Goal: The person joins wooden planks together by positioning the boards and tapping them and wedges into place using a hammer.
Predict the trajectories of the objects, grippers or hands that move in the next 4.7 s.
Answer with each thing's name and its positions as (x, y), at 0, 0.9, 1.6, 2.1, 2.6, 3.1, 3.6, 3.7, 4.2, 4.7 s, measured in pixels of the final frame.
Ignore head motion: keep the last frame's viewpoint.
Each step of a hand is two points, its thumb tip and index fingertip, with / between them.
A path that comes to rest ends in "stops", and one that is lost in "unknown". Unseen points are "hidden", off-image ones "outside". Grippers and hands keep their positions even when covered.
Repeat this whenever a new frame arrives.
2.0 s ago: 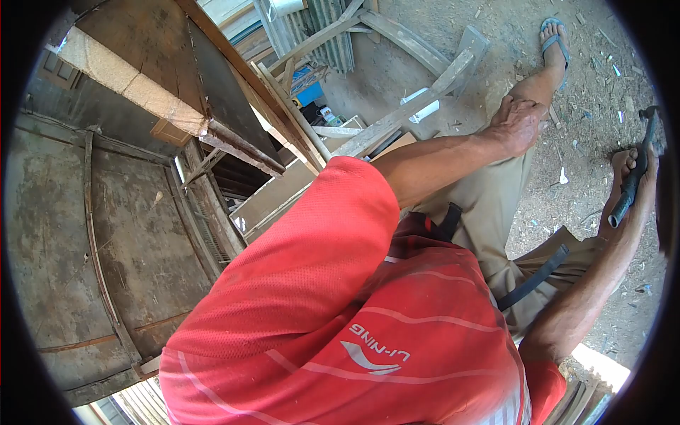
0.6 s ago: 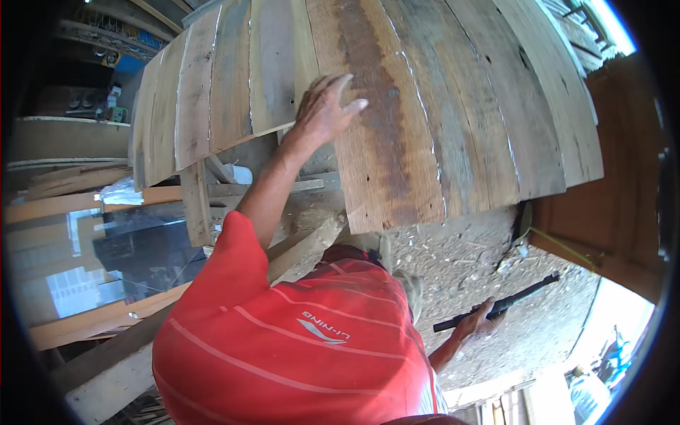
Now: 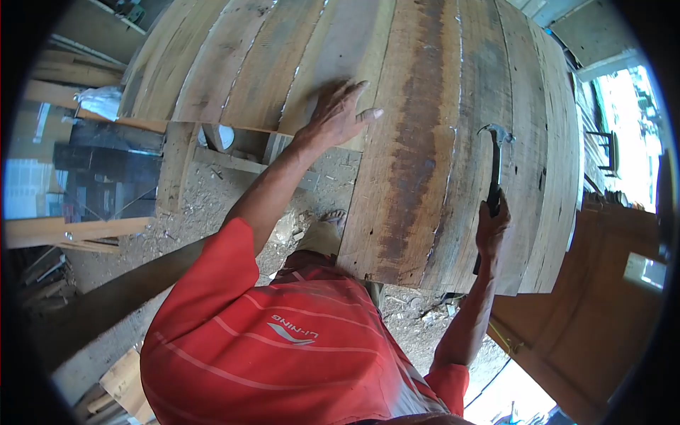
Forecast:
claw hammer with black grip: (495, 189) (501, 151) (500, 142) (500, 143) (493, 143) stops
left hand: (378, 112)/(362, 81) (306, 279)/(302, 281) (285, 257)/(288, 264) (287, 224)/(294, 226) (320, 178)/(332, 177) (332, 175)/(343, 177) (348, 158)/(356, 160) (350, 156)/(359, 159) (353, 149)/(366, 154) (334, 157)/(340, 161)
right hand: (485, 203)/(498, 188) (498, 163)/(505, 146) (499, 160)/(502, 152) (498, 163)/(501, 153) (488, 155)/(494, 154) (492, 156)/(498, 154) (488, 155)/(497, 151) (486, 157)/(494, 152) (488, 155)/(496, 147) (488, 148)/(495, 136)

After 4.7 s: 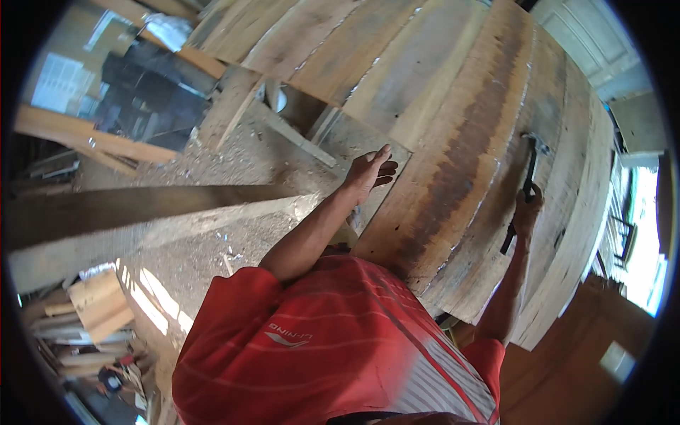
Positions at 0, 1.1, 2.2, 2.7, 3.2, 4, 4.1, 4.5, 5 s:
claw hammer with black grip: (527, 186) (510, 157) (367, 33) (382, 36) (436, 42) (431, 38) (434, 33) (426, 64) (410, 88)
left hand: (387, 148)/(389, 155) (291, 79)/(295, 85) stops
right hand: (522, 190)/(531, 182) (498, 158)/(508, 159) (362, 34)/(364, 49) (378, 34)/(382, 39) (430, 38)/(436, 37) (425, 33)/(438, 29) (428, 34)/(442, 22) (422, 65)/(431, 56) (410, 95)/(413, 76)

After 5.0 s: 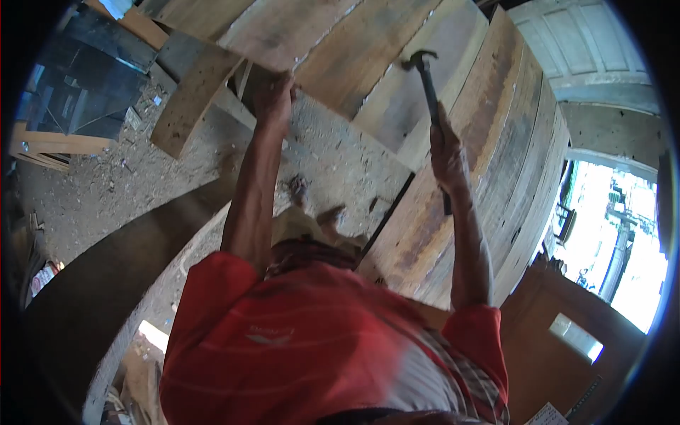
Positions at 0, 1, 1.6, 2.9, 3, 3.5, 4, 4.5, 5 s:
claw hammer with black grip: (436, 117) (439, 130) (437, 141) (469, 185) (463, 186) (461, 205) (463, 184) (474, 184) (471, 189)
left hand: (290, 75)/(289, 80) (356, 117)/(357, 118) (355, 119)/(355, 124) (420, 175)/(416, 173) (420, 175)/(415, 173) (421, 177)/(413, 173) (419, 171)/(410, 170) stops
right hand: (436, 126)/(440, 103) (441, 134)/(445, 118) (440, 150)/(444, 129) (466, 202)/(473, 183) (464, 197)/(472, 175) (462, 217)/(469, 198) (467, 195)/(473, 175) (477, 195)/(479, 176) (472, 197)/(476, 180)

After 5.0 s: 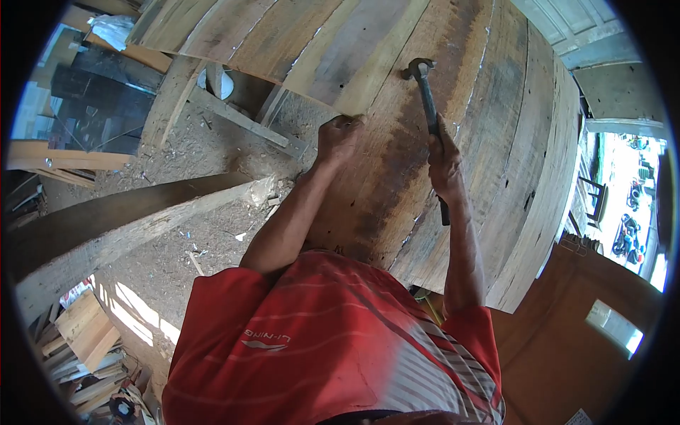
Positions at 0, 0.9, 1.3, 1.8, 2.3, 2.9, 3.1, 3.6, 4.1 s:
claw hammer with black grip: (433, 130) (428, 210) (324, 287) (357, 281) (357, 274) (352, 280) (326, 286) (388, 199) (518, 77)
left hand: (363, 118)/(358, 121) (312, 138)/(317, 135) (266, 267)/(280, 264) (304, 291)/(305, 289) (296, 287)/(302, 282) (297, 288)/(300, 286) (292, 287)/(295, 284) (275, 212)/(284, 204) (361, 140)/(351, 159)
right hand: (434, 137)/(440, 120) (415, 235)/(425, 213) (328, 304)/(335, 290) (355, 285)/(361, 279) (355, 277)/(360, 272) (351, 285)/(357, 279) (329, 296)/(333, 286) (381, 224)/(393, 197) (505, 89)/(526, 67)

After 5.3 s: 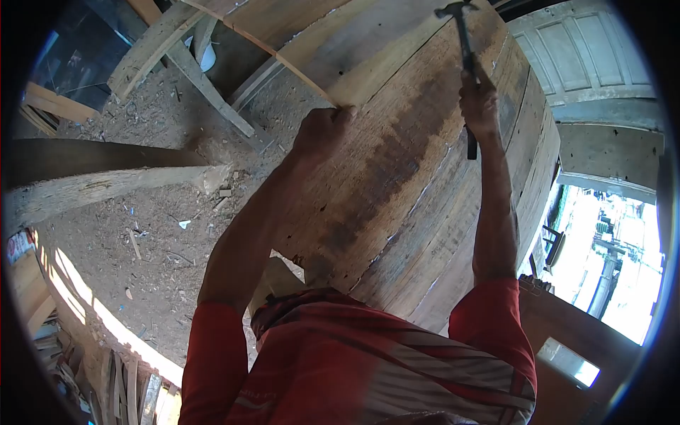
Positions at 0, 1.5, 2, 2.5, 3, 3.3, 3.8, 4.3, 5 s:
claw hammer with black grip: (469, 69) (291, 269) (296, 266) (295, 263) (295, 265) (299, 278) (320, 334) (421, 190) (393, 166)
left hand: (353, 112)/(339, 130) (243, 291)/(240, 287) (239, 289)/(238, 286) (237, 287)/(236, 284) (236, 287)/(235, 284) (224, 283)/(225, 282) (248, 179)/(257, 175) (346, 101)/(345, 109) (345, 105)/(343, 112)
right hand: (465, 74)/(470, 59) (294, 276)/(297, 267) (296, 275)/(302, 266) (295, 274)/(301, 265) (297, 276)/(303, 266) (298, 287)/(306, 275) (325, 347)/(328, 332) (415, 218)/(429, 193) (388, 193)/(405, 169)

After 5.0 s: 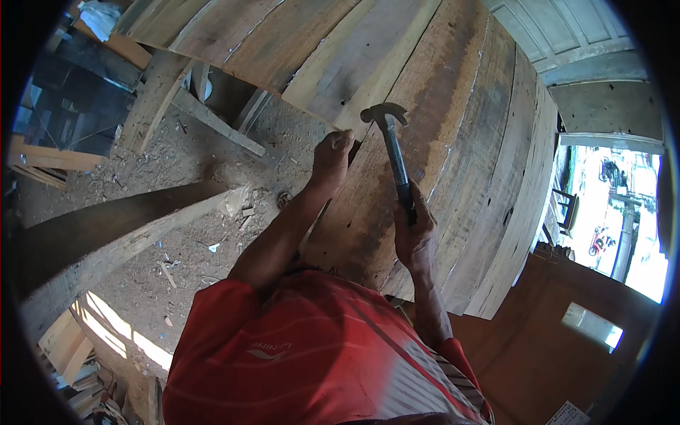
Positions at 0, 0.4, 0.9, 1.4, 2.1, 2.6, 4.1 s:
claw hammer with black grip: (402, 183) (487, 91) (451, 65) (458, 63) (452, 109) (439, 121) (383, 79)
left hand: (351, 133)/(350, 136) (362, 140)/(358, 146) (362, 142)/(356, 146) (361, 140)/(356, 148) (362, 143)/(355, 149) (364, 140)/(357, 144) (282, 88)/(286, 95)
right hand: (400, 207)/(412, 183) (479, 102)/(496, 89) (448, 68)/(450, 61) (455, 65)/(460, 56) (449, 122)/(459, 109) (436, 134)/(445, 118) (379, 100)/(389, 76)

